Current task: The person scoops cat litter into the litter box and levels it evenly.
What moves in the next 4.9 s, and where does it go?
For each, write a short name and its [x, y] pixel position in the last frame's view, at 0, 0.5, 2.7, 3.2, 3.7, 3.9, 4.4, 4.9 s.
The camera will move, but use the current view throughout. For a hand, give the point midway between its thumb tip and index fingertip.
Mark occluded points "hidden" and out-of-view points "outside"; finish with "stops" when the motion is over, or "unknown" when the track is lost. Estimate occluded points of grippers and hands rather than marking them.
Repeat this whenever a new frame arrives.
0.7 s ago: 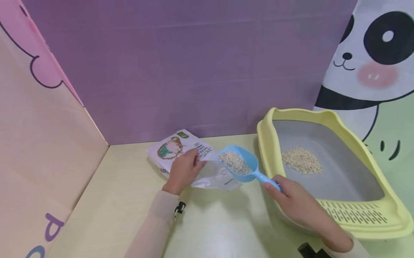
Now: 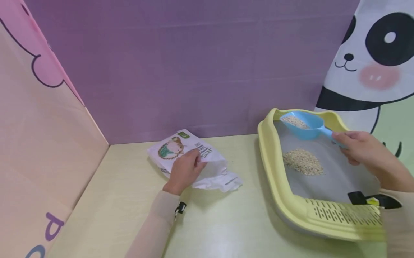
blue plastic scoop: [309, 127] [320, 135] hidden [342, 158] [344, 158] [344, 159] [349, 159] [351, 160]

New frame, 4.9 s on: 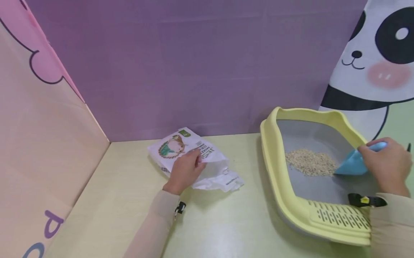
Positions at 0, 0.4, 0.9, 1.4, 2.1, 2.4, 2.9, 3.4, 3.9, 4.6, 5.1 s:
blue plastic scoop: [357, 162] [359, 165] [357, 160] [349, 158] [352, 143] [349, 135] [301, 132] [241, 165] [222, 171] [220, 174] [216, 173]
right hand: [372, 150] [370, 148] [373, 143] [376, 145] [393, 136] [390, 129] [329, 124] [254, 151] [230, 164] [224, 171] [221, 173]

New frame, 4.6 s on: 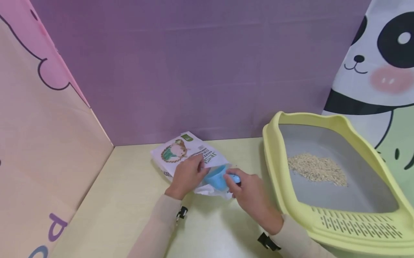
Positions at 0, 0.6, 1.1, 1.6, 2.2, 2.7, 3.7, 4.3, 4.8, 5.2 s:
blue plastic scoop: [221, 178] [218, 177] [214, 177] stops
right hand: [226, 175] [223, 177] [219, 179] [222, 177] [221, 178] [219, 178] [218, 181] [218, 182] [220, 181] [220, 185]

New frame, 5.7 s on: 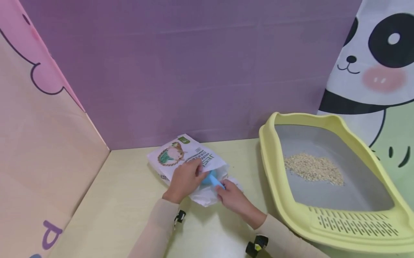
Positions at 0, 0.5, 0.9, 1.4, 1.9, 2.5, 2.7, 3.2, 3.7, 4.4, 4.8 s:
blue plastic scoop: [210, 178] [213, 178] [216, 176] [218, 176] [222, 178] [227, 175] [226, 175] [226, 176] [230, 181] [255, 163] [287, 137]
right hand: [217, 188] [218, 188] [220, 186] [223, 187] [233, 188] [247, 182] [248, 182] [248, 184] [255, 193] [288, 179] [319, 158]

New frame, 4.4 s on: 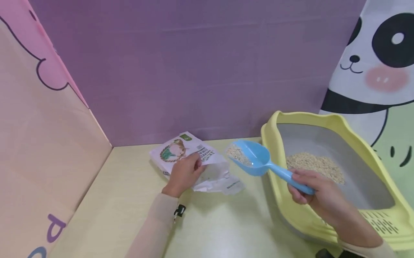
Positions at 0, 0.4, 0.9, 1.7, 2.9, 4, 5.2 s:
blue plastic scoop: [257, 161] [289, 135] [316, 123] [325, 140] [321, 155] [319, 162] [321, 158]
right hand: [290, 177] [321, 156] [346, 139] [352, 153] [344, 161] [339, 168] [336, 165]

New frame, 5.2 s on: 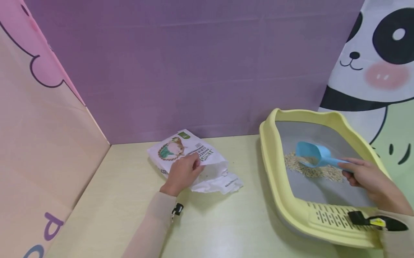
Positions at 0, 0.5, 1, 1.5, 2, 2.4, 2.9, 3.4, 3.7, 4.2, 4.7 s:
blue plastic scoop: [320, 156] [319, 156] [314, 156] [321, 147] [326, 149] [343, 139] [319, 119] [249, 152] [246, 160] [247, 167] [251, 163]
right hand: [334, 163] [335, 163] [334, 162] [340, 158] [345, 157] [368, 149] [339, 148] [257, 162] [247, 163] [239, 179] [245, 182]

